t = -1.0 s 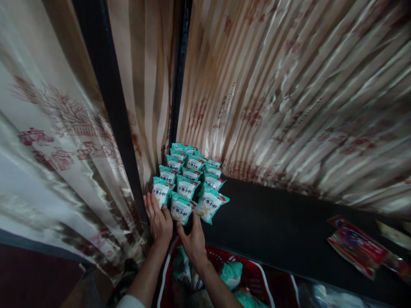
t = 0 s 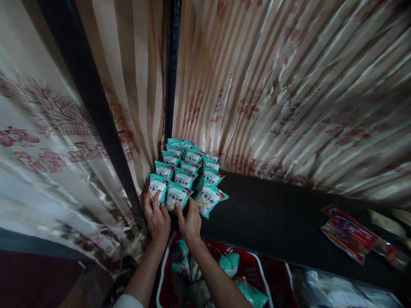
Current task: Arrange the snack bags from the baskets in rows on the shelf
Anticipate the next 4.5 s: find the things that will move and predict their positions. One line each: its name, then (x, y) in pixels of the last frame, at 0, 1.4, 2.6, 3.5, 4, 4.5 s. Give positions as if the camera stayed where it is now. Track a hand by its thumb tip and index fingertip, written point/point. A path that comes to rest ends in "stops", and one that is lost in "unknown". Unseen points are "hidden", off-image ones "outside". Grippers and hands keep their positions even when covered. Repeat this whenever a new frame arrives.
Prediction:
teal snack bag: hidden hidden hidden outside (207, 290) (229, 284)
left hand: (162, 203)/(159, 192) (208, 221)/(212, 204) (203, 216)/(206, 199) outside/(214, 301) (210, 289)/(207, 269) (213, 267)/(218, 274)
right hand: (180, 203)/(187, 196) (213, 208)/(219, 197) (215, 206)/(222, 194) (232, 301)/(223, 291) (237, 303)/(228, 280) outside/(237, 275)

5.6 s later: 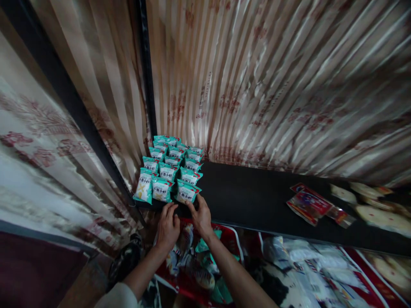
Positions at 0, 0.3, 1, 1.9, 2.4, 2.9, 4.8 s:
left hand: (174, 216)/(178, 206) (170, 213)/(174, 203) (176, 211)/(180, 201) (179, 208)/(180, 201) (166, 201)/(160, 192) (175, 193)/(160, 181) (181, 196)/(174, 183)
right hand: (188, 201)/(193, 193) (185, 200)/(191, 191) (193, 200)/(196, 190) (205, 184)/(203, 177) (185, 196)/(203, 181) (186, 188)/(198, 178) (209, 168)/(202, 162)

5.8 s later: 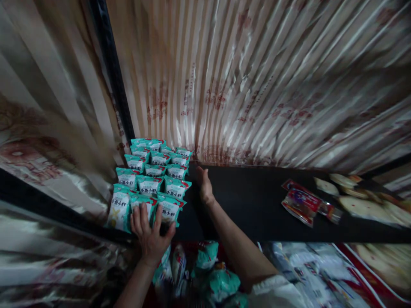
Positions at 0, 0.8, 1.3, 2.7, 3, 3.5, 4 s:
teal snack bag: (207, 255) (210, 265) (209, 274) (244, 262) (233, 213) (212, 172) (200, 162)
left hand: (171, 220)/(161, 207) (204, 278)/(210, 265) (199, 297)/(203, 282) (225, 266)/(215, 246) (217, 217)/(211, 207) (206, 185)/(204, 177) (200, 173)/(197, 169)
right hand: (206, 170)/(196, 167) outside outside (264, 280)/(246, 254) (242, 225)/(233, 212) (214, 177)/(215, 172) (203, 168)/(204, 164)

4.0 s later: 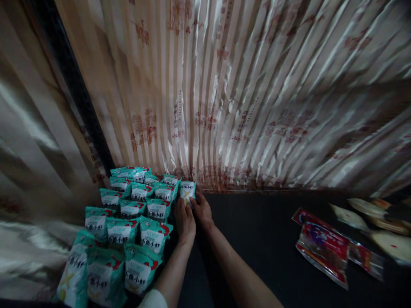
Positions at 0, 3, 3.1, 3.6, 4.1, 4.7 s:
teal snack bag: hidden outside outside (210, 304) (199, 216) (188, 203)
right hand: (191, 198)/(193, 193) outside outside outside (205, 232)/(205, 226) (189, 213)/(197, 207)

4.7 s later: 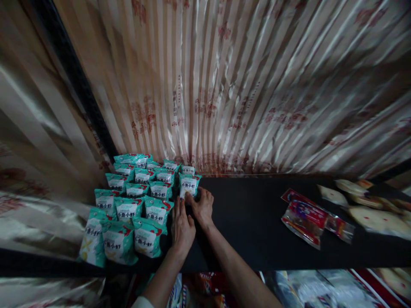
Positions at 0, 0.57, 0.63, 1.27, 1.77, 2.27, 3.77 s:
teal snack bag: hidden hidden hidden outside outside outside (187, 203)
left hand: (186, 217)/(184, 199) (187, 216)/(183, 197) (187, 219)/(184, 200) outside outside outside (186, 241)/(184, 222)
right hand: (189, 193)/(197, 188) (187, 188)/(191, 180) (188, 189)/(195, 181) outside outside outside (190, 212)/(194, 198)

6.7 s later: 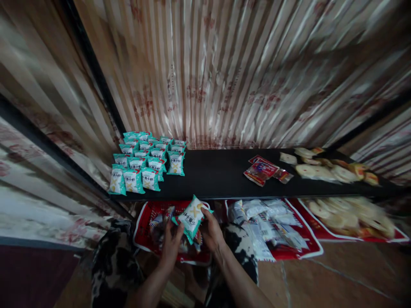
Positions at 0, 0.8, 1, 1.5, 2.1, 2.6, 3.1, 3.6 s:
teal snack bag: (191, 218) (190, 224) (189, 213) (180, 175) (176, 168) stops
left hand: (182, 224)/(177, 218) (181, 219)/(190, 209) (183, 208)/(184, 195) (179, 194)/(177, 181) (175, 188)/(175, 175) (174, 188)/(174, 173) (173, 187)/(174, 174) (164, 207)/(170, 200)
right hand: (199, 208)/(197, 206) (200, 225)/(192, 219) (195, 217)/(191, 211) (184, 179)/(184, 176) (178, 173)/(181, 167) (177, 173)/(181, 167) (176, 172)/(181, 166) (184, 187)/(186, 183)

